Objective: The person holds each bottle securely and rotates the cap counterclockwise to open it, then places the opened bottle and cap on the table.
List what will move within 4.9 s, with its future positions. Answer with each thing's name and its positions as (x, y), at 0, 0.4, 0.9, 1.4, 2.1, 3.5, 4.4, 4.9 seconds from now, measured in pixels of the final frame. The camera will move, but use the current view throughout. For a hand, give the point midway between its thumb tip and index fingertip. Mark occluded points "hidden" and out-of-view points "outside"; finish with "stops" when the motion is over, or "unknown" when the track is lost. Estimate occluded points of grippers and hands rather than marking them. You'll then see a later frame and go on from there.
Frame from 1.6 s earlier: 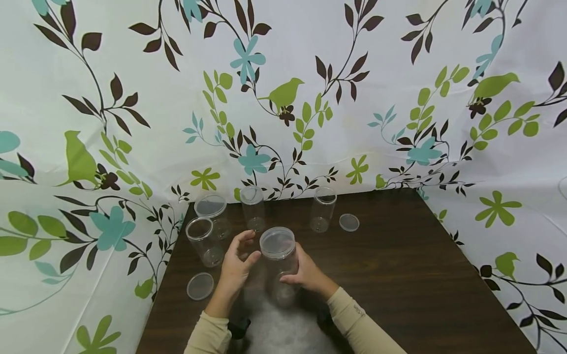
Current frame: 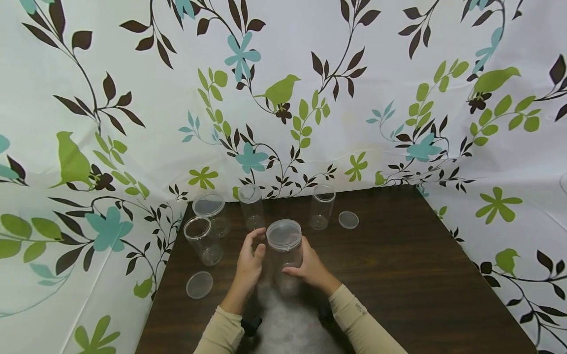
clear plastic jar: (286, 259) (285, 269) (284, 259) (285, 262) (282, 258) (281, 261) (280, 277) (279, 262)
round clear plastic lid: (283, 234) (279, 242) (280, 238) (282, 237) (279, 237) (274, 241) (270, 252) (272, 243)
left hand: (262, 237) (269, 244) (272, 245) (265, 243) (271, 243) (269, 245) (260, 251) (266, 246)
right hand: (284, 256) (282, 264) (282, 257) (282, 258) (281, 257) (278, 261) (274, 270) (277, 263)

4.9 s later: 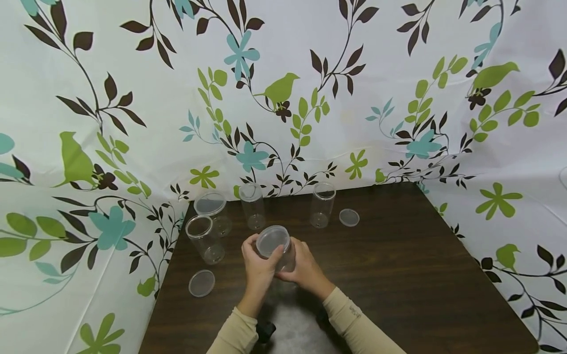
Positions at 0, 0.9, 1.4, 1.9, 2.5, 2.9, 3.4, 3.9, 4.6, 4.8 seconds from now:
clear plastic jar: (280, 260) (287, 277) (282, 260) (284, 259) (288, 281) (284, 258) (285, 262) (286, 282) (279, 258) (280, 258)
round clear plastic lid: (273, 241) (276, 253) (276, 240) (280, 237) (277, 250) (277, 239) (279, 237) (275, 252) (271, 240) (272, 239)
right hand: (278, 260) (282, 270) (278, 258) (281, 256) (284, 274) (280, 258) (281, 257) (280, 275) (276, 260) (276, 259)

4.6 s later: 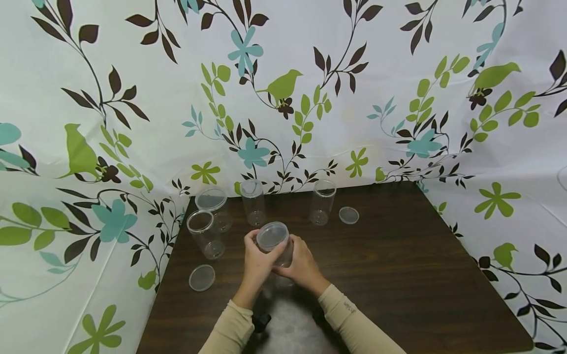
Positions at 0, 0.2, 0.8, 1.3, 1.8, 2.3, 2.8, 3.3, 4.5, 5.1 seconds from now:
clear plastic jar: (279, 254) (280, 254) (285, 270) (286, 266) (286, 255) (285, 250) (291, 230) (290, 212) (288, 207) (289, 206)
round clear plastic lid: (272, 236) (273, 235) (277, 241) (276, 239) (258, 236) (248, 239) (246, 243) (241, 252) (243, 283) (244, 285)
left hand: (269, 239) (267, 238) (271, 242) (272, 242) (255, 241) (246, 239) (248, 242) (238, 251) (239, 285) (240, 289)
right hand: (276, 256) (276, 255) (281, 263) (278, 256) (279, 252) (284, 247) (289, 228) (290, 211) stops

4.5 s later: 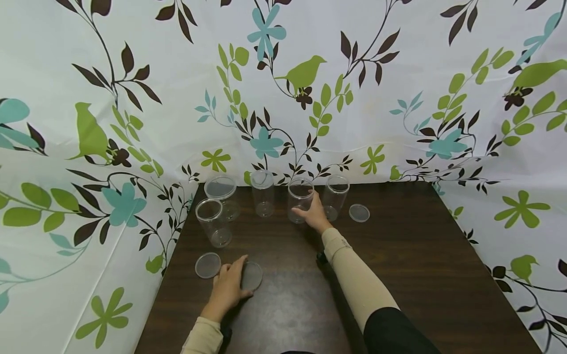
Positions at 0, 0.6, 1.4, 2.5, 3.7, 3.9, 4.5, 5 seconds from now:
slim clear plastic jar: (263, 194) (263, 194) (263, 194) (263, 193) (261, 223) (271, 237) (282, 269) (287, 273)
small round clear plastic lid: (261, 179) (261, 179) (261, 179) (261, 178) (257, 207) (263, 217) (268, 247) (269, 252)
left hand: (245, 278) (246, 282) (245, 285) (244, 286) (246, 279) (248, 261) (268, 247) (271, 250)
right hand: (300, 200) (301, 201) (300, 202) (265, 199) (257, 221) (265, 234) (273, 263) (274, 273)

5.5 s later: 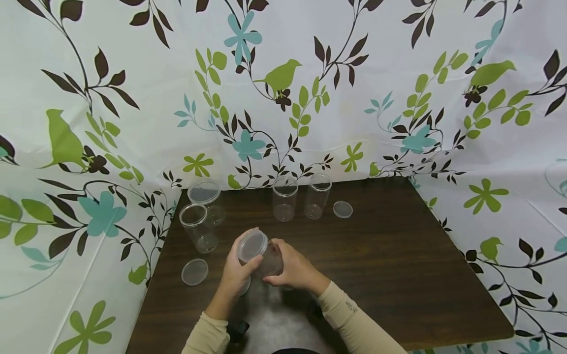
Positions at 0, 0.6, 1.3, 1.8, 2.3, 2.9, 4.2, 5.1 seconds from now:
slim clear plastic jar: (269, 260) (272, 258) (277, 258) (276, 263) (276, 251) (276, 268) (278, 257) (278, 263)
small round clear plastic lid: (252, 246) (257, 243) (266, 238) (263, 244) (265, 234) (264, 244) (270, 233) (267, 240)
right hand: (263, 264) (264, 262) (269, 261) (268, 265) (271, 256) (269, 267) (271, 258) (269, 263)

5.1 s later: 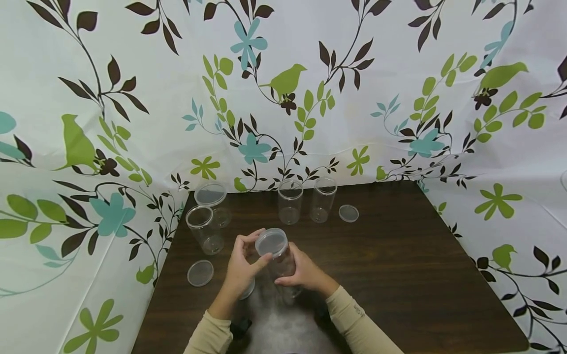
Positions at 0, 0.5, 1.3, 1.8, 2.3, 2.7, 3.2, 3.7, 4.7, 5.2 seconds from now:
slim clear plastic jar: (282, 265) (283, 261) (280, 272) (280, 256) (282, 274) (282, 275) (279, 253) (283, 251) (287, 240) (287, 246)
small round clear plastic lid: (271, 243) (274, 238) (269, 247) (271, 240) (274, 247) (273, 249) (270, 236) (277, 230) (280, 223) (281, 222)
left hand: (261, 248) (260, 246) (261, 254) (263, 250) (256, 243) (262, 249) (262, 243) (254, 237) (273, 231) (262, 225)
right hand: (273, 266) (275, 265) (272, 270) (275, 260) (275, 272) (272, 270) (275, 258) (277, 254) (282, 245) (280, 247)

